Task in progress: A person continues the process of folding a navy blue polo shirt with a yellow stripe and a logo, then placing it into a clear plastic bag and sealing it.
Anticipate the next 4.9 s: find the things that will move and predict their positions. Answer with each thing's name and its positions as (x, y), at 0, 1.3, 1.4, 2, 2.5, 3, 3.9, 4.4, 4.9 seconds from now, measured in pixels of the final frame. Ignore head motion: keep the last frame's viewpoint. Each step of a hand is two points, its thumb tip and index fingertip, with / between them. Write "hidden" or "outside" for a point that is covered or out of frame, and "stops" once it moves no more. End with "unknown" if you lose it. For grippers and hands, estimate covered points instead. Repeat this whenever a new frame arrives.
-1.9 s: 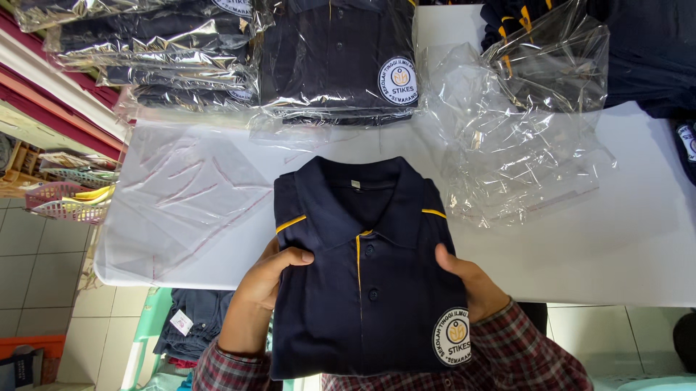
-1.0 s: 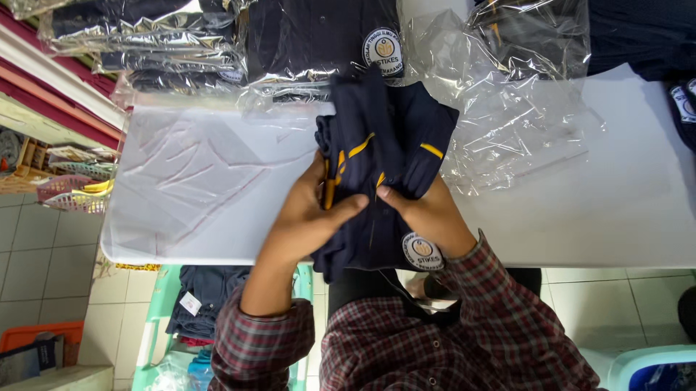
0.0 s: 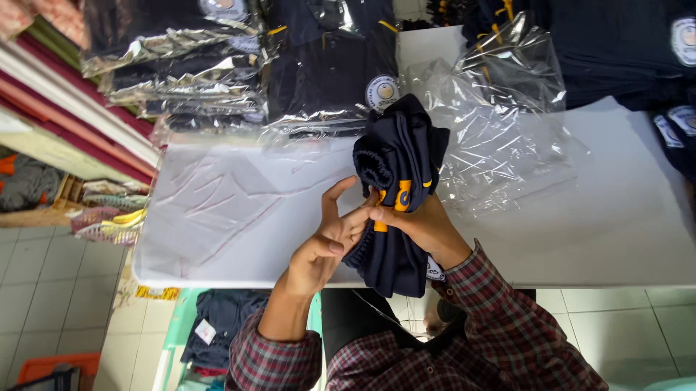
folded navy polo shirt set with yellow trim: (399, 195) (460, 218) (459, 217) (495, 256) (669, 266) (649, 263) (510, 244) (521, 230) (510, 205)
clear plastic bag: (498, 125) (498, 125) (498, 125) (498, 125) (514, 116) (486, 103) (481, 85) (502, 89) (480, 91)
left hand: (341, 261)/(352, 186) (426, 238)/(421, 215) (426, 238)/(424, 213) (426, 256)/(449, 256) (488, 213)/(493, 200) (420, 168)/(425, 148) (476, 145)/(471, 127) (467, 160)/(477, 142) (463, 158)/(466, 129)
right hand: (361, 218)/(379, 187) (434, 238)/(438, 209) (433, 237)/(437, 205) (482, 284)/(475, 257) (680, 306)/(687, 256) (644, 298)/(632, 257) (528, 309)/(525, 264) (527, 280)/(529, 234) (477, 216)/(499, 187)

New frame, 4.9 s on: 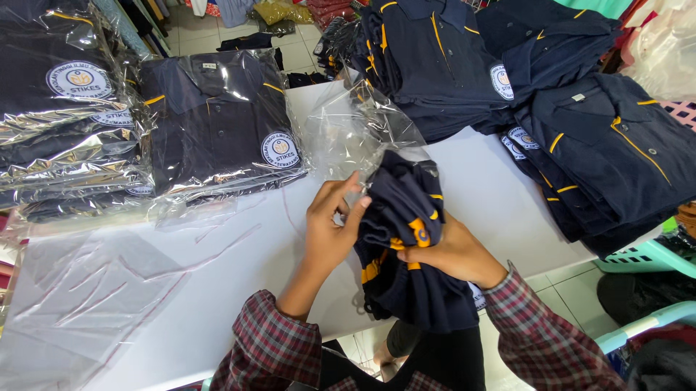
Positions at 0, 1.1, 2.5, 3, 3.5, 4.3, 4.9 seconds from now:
folded navy polo shirt set with yellow trim: (411, 239) (395, 221) (393, 239) (394, 235) (394, 233) (392, 245) (396, 238)
clear plastic bag: (364, 141) (378, 161) (391, 176) (377, 181) (381, 178) (383, 193) (387, 198)
left hand: (363, 202)/(359, 176) (422, 253)/(435, 248) (358, 262)/(353, 246) (333, 271)/(341, 258) (345, 266)/(356, 251) (345, 279)/(332, 262) (345, 291)/(347, 275)
right hand: (386, 255)/(401, 221) (382, 260)/(402, 224) (425, 246)/(432, 233) (380, 324)/(376, 265) (387, 302)/(354, 271) (447, 233)/(461, 243) (393, 299)/(379, 277)

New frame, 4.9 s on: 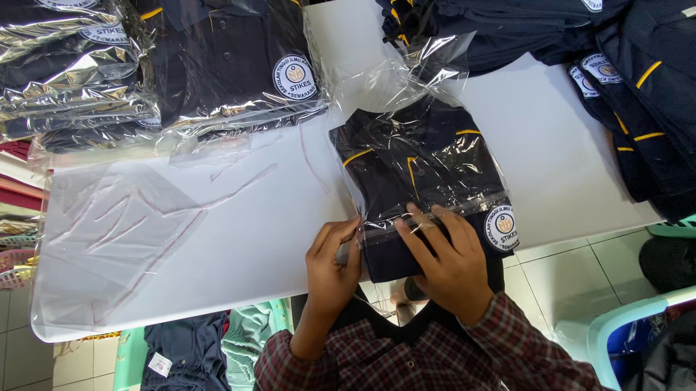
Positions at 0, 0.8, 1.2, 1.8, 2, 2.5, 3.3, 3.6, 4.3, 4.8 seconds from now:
folded navy polo shirt set with yellow trim: (419, 187) (416, 171) (410, 180) (400, 187) (400, 185) (395, 173) (403, 160) stops
clear plastic bag: (411, 136) (400, 131) (400, 139) (391, 138) (393, 139) (394, 142) (400, 136) (397, 131) (398, 132) (401, 137)
left hand: (358, 240)/(361, 224) (357, 213)/(352, 204) (372, 266)/(364, 247) (482, 246)/(494, 227) (483, 235)/(488, 226) (452, 238)/(460, 209) (392, 219)/(389, 204) (377, 195)/(378, 201) (362, 191)/(367, 193) (356, 186)/(357, 188)
right hand: (410, 252)/(396, 229) (416, 217)/(424, 196) (379, 256)/(392, 213) (489, 206)/(481, 195) (494, 205)/(486, 204) (489, 248)/(487, 229) (418, 252)/(418, 243) (395, 235)/(395, 204) (398, 237)/(392, 216) (361, 227)/(359, 201)

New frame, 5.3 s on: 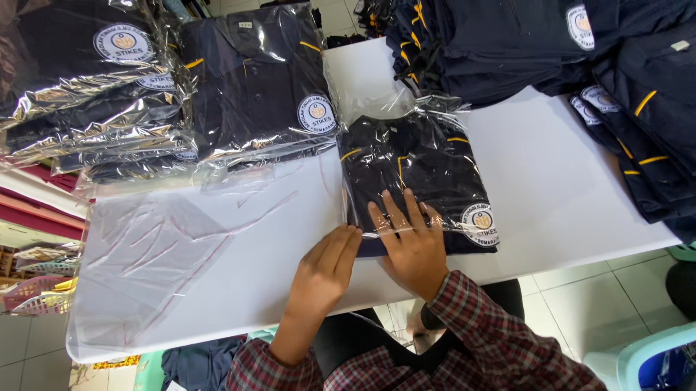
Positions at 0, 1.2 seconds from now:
clear plastic bag: (411, 165) (415, 183)
left hand: (356, 245)/(362, 238) (455, 268)/(465, 254)
right hand: (389, 239)/(368, 210) (484, 253)/(508, 242)

